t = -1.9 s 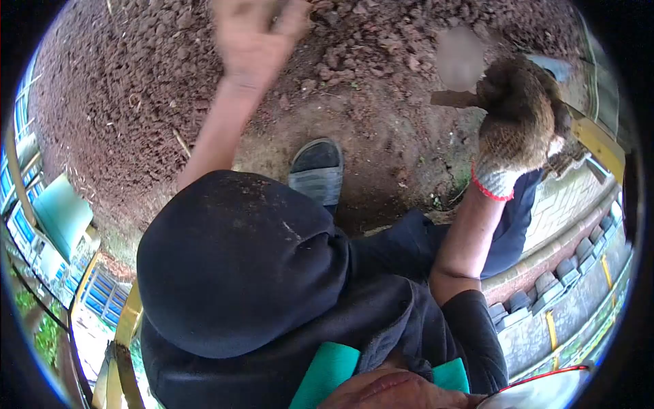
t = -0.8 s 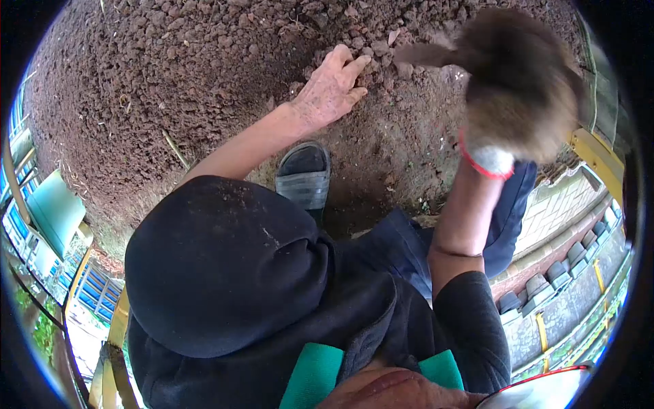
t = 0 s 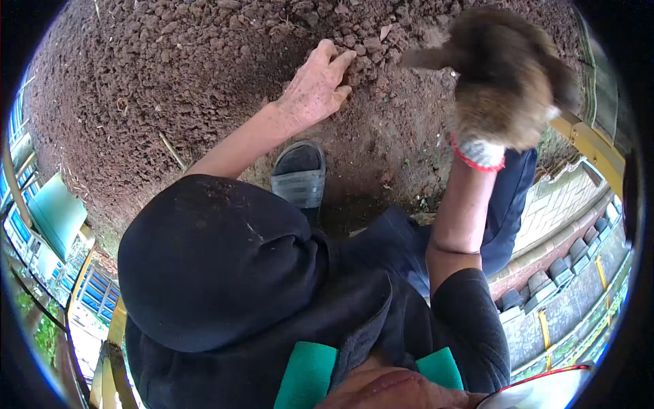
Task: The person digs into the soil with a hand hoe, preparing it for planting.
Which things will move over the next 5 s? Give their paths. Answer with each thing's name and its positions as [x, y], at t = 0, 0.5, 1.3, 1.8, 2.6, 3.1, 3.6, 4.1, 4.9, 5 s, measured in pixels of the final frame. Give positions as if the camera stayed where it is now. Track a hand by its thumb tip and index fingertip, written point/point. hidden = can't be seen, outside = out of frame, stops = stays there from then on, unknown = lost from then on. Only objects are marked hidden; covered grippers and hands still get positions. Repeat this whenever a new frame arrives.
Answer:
hand hoe with wooden handle: [462, 56] [429, 37] [451, 39] [422, 33] [423, 29] [440, 52] [415, 39] [419, 38] [381, 38] [396, 32]
left hand: [346, 89]/[353, 53] [350, 86]/[353, 45] [352, 89]/[359, 51] [349, 87]/[357, 52] [343, 88]/[343, 68] [342, 84]/[344, 71] [317, 85]/[301, 48] [304, 97]/[289, 63] [328, 91]/[324, 73] [328, 90]/[327, 71]
right hand: [533, 71]/[521, 42] [460, 23]/[457, 7] [450, 26]/[465, 0] [428, 14]/[430, 3] [427, 28]/[427, 13] [388, 35]/[385, 26] [429, 33]/[436, 3] [408, 31]/outside [351, 27]/[359, 20] [370, 6]/outside

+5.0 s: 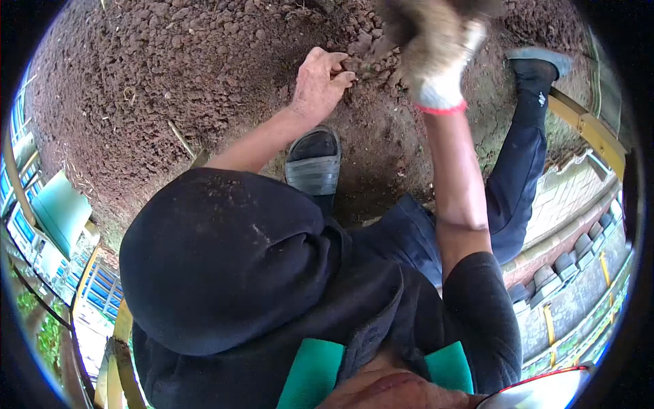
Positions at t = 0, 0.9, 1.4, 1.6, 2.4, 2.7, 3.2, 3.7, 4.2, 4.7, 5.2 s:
hand hoe with wooden handle: [419, 15] [389, 27] [388, 16] [380, 20] [455, 38] [470, 37] [442, 5] outside [466, 33] outside [516, 45]
left hand: [344, 75]/[343, 57] [344, 69]/[341, 69] [344, 65]/[341, 64] [341, 65]/[340, 60] [373, 66]/[377, 58] [383, 81]/[380, 71] [253, 266]/[256, 259] [348, 38]/[348, 16] [363, 38]/[362, 30] [374, 47]/[368, 44] [388, 81]/[389, 50]
right hand: outside [392, 21]/[374, 14] outside [364, 7]/outside [466, 26]/[472, 20] [473, 19]/[482, 14] outside outside [469, 19]/[461, 12] outside [527, 39]/[514, 20]

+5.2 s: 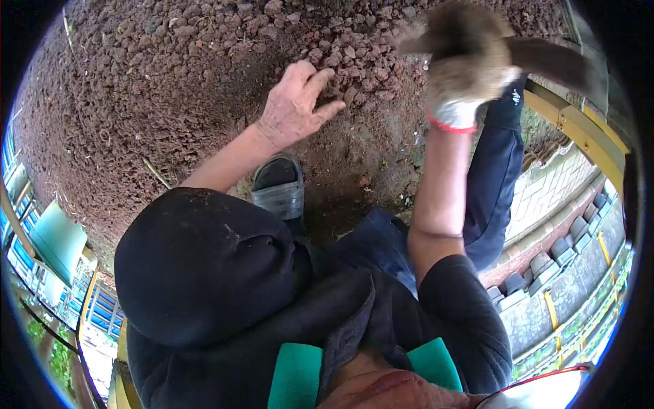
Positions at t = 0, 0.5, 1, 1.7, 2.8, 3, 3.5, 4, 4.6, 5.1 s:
hand hoe with wooden handle: [470, 47] [448, 48] [438, 97] [475, 135] [531, 199] [497, 183] [446, 104] [416, 61] [458, 43] [393, 14]
left hand: [337, 103]/[334, 72] [345, 85]/[342, 72] [307, 106]/[306, 93] [385, 108]/[405, 101] [370, 38]/[370, 30] [283, 84]/[286, 76] [299, 146]/[311, 127] [309, 108]/[318, 81] [299, 98]/[308, 74] [305, 116]/[311, 90]
right hand: [483, 39]/[468, 17] [433, 40]/[432, 34] [427, 102]/[436, 92] [535, 150]/[541, 134] [567, 222]/[565, 199] [572, 187]/[561, 156] [553, 122]/[529, 88] [486, 33]/[458, 34] [501, 24]/[474, 15] outside

